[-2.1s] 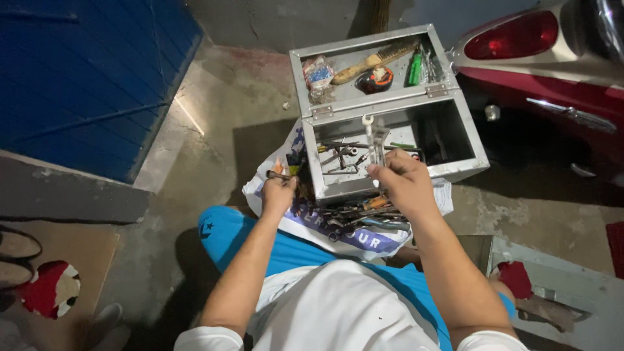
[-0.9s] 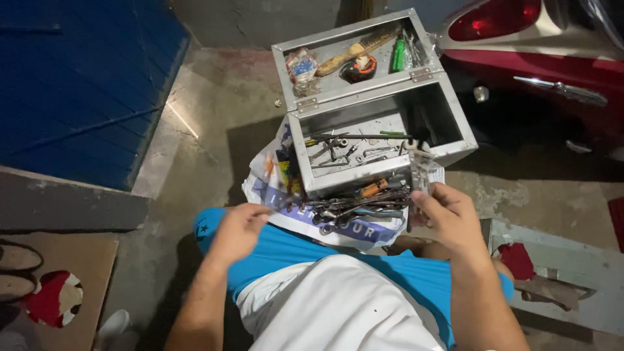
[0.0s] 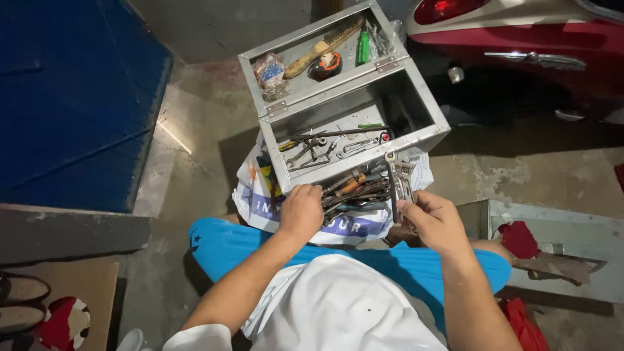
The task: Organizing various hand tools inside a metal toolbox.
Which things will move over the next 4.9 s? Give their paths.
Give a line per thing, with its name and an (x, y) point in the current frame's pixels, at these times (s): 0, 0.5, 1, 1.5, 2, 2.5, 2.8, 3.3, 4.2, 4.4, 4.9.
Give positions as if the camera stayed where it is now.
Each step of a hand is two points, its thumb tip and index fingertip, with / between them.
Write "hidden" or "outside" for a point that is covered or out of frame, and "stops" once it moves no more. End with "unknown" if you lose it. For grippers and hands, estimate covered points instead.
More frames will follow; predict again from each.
green-handled screwdrivers: (364, 46) (364, 46) (364, 46) (364, 46) (364, 33) (376, 34) (298, 129) (253, 184) (274, 182) stops
bunch of silver wrenches: (400, 185) (390, 183) (268, 205) (308, 214) hidden hidden hidden hidden hidden hidden hidden
slim metal tool: hidden hidden hidden hidden hidden hidden hidden (371, 36) (381, 35) (376, 25) (268, 152)
left hand: (316, 199)/(318, 196) (307, 197)/(293, 175) (273, 207)/(277, 212) (273, 187)/(268, 191) (273, 189)/(266, 184) (258, 179)/(253, 171) (282, 144)/(285, 135) (257, 181)/(253, 178) (266, 188)/(260, 181) (260, 183)/(255, 173) (260, 151)/(265, 146)
right hand: (401, 203)/(405, 216) (392, 207)/(395, 219) (272, 232)/(281, 230) (316, 226)/(313, 208) (356, 50)/(371, 45) (379, 37)/(395, 51) (316, 144)/(319, 146) (377, 47)/(385, 42) (374, 41)/(389, 39) (374, 28)/(378, 33) (277, 153)/(278, 153)

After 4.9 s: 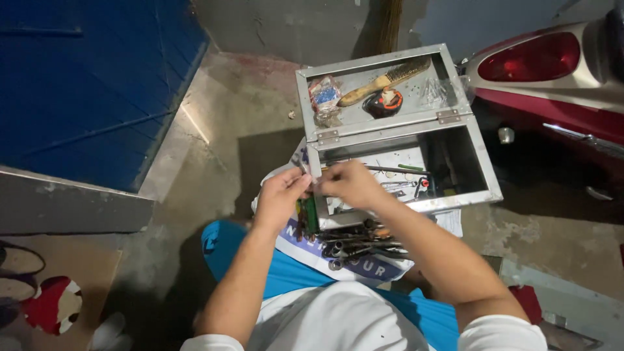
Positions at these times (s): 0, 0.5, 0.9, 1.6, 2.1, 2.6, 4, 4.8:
slim metal tool: (314, 181) (294, 172) hidden hidden hidden hidden hidden hidden
yellow and black screwdrivers: (336, 167) (336, 167) (336, 167) (319, 161) (373, 162) (289, 162) (298, 188) hidden
left hand: (306, 180)/(310, 173) (292, 177)/(293, 172) (302, 151)/(302, 143) (353, 160)/(350, 159) (367, 169)/(369, 165) (284, 154)/(284, 149) (293, 198)/(292, 190) (339, 252)/(353, 244)
right hand: (325, 187)/(324, 185) (388, 195)/(389, 188) (472, 235)/(471, 223) (511, 273)/(509, 262) (512, 272)/(508, 260) (487, 267)/(483, 255) (459, 277)/(460, 262) (466, 281)/(464, 262)

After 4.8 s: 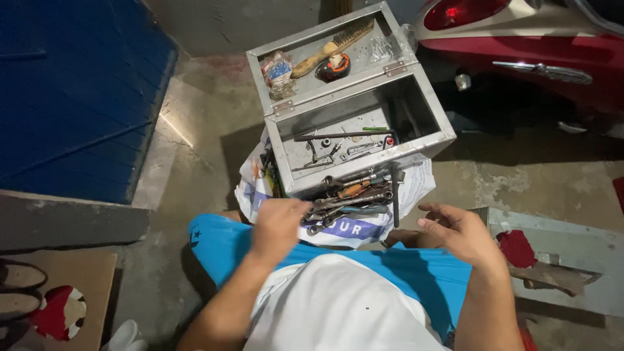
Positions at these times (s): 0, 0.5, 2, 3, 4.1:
bunch of long spanners: hidden hidden (369, 148) (340, 87) (334, 86)
left hand: (295, 213)/(306, 204) (325, 178)/(322, 178) (360, 157)/(361, 142) (345, 105)/(346, 97) (333, 111)/(328, 107)
right hand: (421, 222)/(421, 207) (437, 223)/(436, 211) (438, 208)/(439, 200) (435, 210)/(435, 201) (433, 223)/(436, 211)

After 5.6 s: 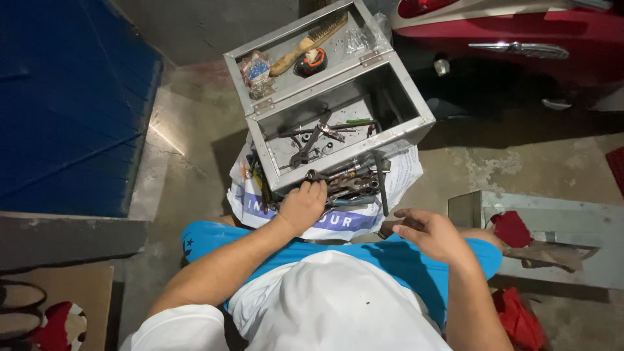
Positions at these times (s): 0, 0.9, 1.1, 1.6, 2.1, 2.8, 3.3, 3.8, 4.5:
wooden wire brush: (306, 44) (306, 44) (306, 44) (306, 44) (306, 44) (321, 29) (317, 38) (308, 33) (540, 62)
black and orange tape measure: (311, 62) (311, 62) (311, 62) (311, 62) (311, 62) (311, 62) (321, 54) (308, 53) (503, 102)
large dark open-end wrench: (310, 142) (310, 142) (324, 114) (321, 127) (354, 141) (413, 168) (430, 164) (420, 159) (515, 109)
left hand: (317, 200)/(321, 181) (309, 131)/(308, 129) (315, 140)/(314, 135) (305, 135)/(303, 133) (305, 151)/(301, 150) (324, 58)/(315, 46) (332, 63)/(302, 33) (317, 55)/(298, 45) (506, 103)/(510, 88)
right hand: (396, 229)/(397, 215) (409, 206)/(416, 197) (411, 203)/(418, 196) (404, 200)/(408, 191) (392, 184)/(399, 161) (422, 186)/(430, 177) (435, 183)/(441, 178) (428, 180)/(436, 173) (486, 131)/(485, 118)

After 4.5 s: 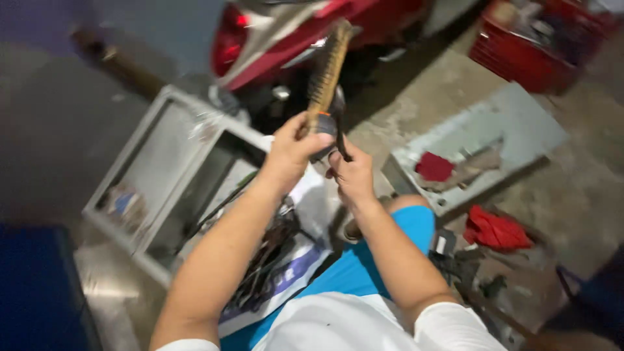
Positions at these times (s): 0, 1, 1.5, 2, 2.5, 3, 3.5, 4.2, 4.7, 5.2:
wooden wire brush: (325, 88) (426, 173) (450, 171) (441, 180) (441, 180) (441, 180) (441, 180) (441, 180) hidden hidden
black and orange tape measure: (325, 130) (456, 181) (475, 169) (464, 174) stops
large dark open-end wrench: (340, 127) (470, 168) (490, 163) (472, 149) (323, 225) (252, 279) (255, 269) stops
left hand: (322, 136)/(323, 114) (416, 187)/(415, 179) (438, 188)/(441, 177) (403, 177)/(398, 158) (199, 287)/(181, 270) (189, 300)/(177, 293) (198, 265)/(163, 262) (196, 270)/(153, 271) (190, 277)/(138, 280) (191, 278)/(141, 280)
right hand: (335, 152)/(332, 137) (440, 179)/(469, 181) (466, 169)/(489, 172) (463, 165)/(474, 162) (336, 227)/(328, 214) (266, 285)/(252, 276) (260, 279)/(245, 273) (254, 267)/(240, 259) (251, 198)/(240, 189) (247, 237)/(229, 235)

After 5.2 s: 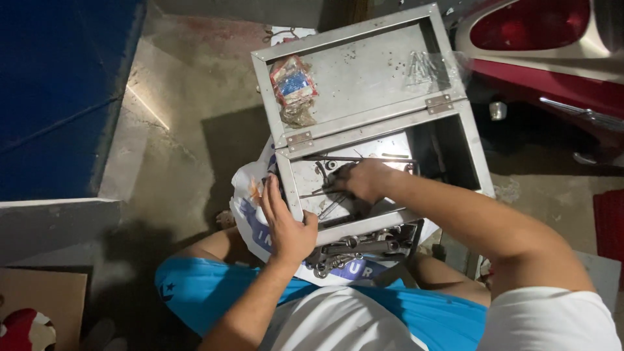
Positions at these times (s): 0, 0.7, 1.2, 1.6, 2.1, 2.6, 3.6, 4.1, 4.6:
long dark L-shaped rod: (356, 159) (356, 159) (356, 159) (356, 159) (350, 158) (370, 171) (382, 174) (371, 179) (361, 165)
thin silver tool: hidden hidden hidden hidden hidden hidden (261, 177) (268, 192) hidden
left hand: (306, 210)/(271, 177) (306, 211)/(274, 176) (306, 210)/(274, 176) (307, 211)/(275, 177) (309, 214)/(284, 178) (319, 214)/(312, 180) (251, 208)/(247, 199) (271, 210)/(266, 203) (275, 207)/(262, 189)
right hand: (356, 203)/(336, 184) (369, 173)/(365, 171) (384, 205)/(370, 195) (356, 184)/(354, 182) (393, 176)/(388, 174) (422, 180)/(414, 173) (429, 183)/(431, 170) (424, 208)/(429, 186) (403, 180)/(406, 166)

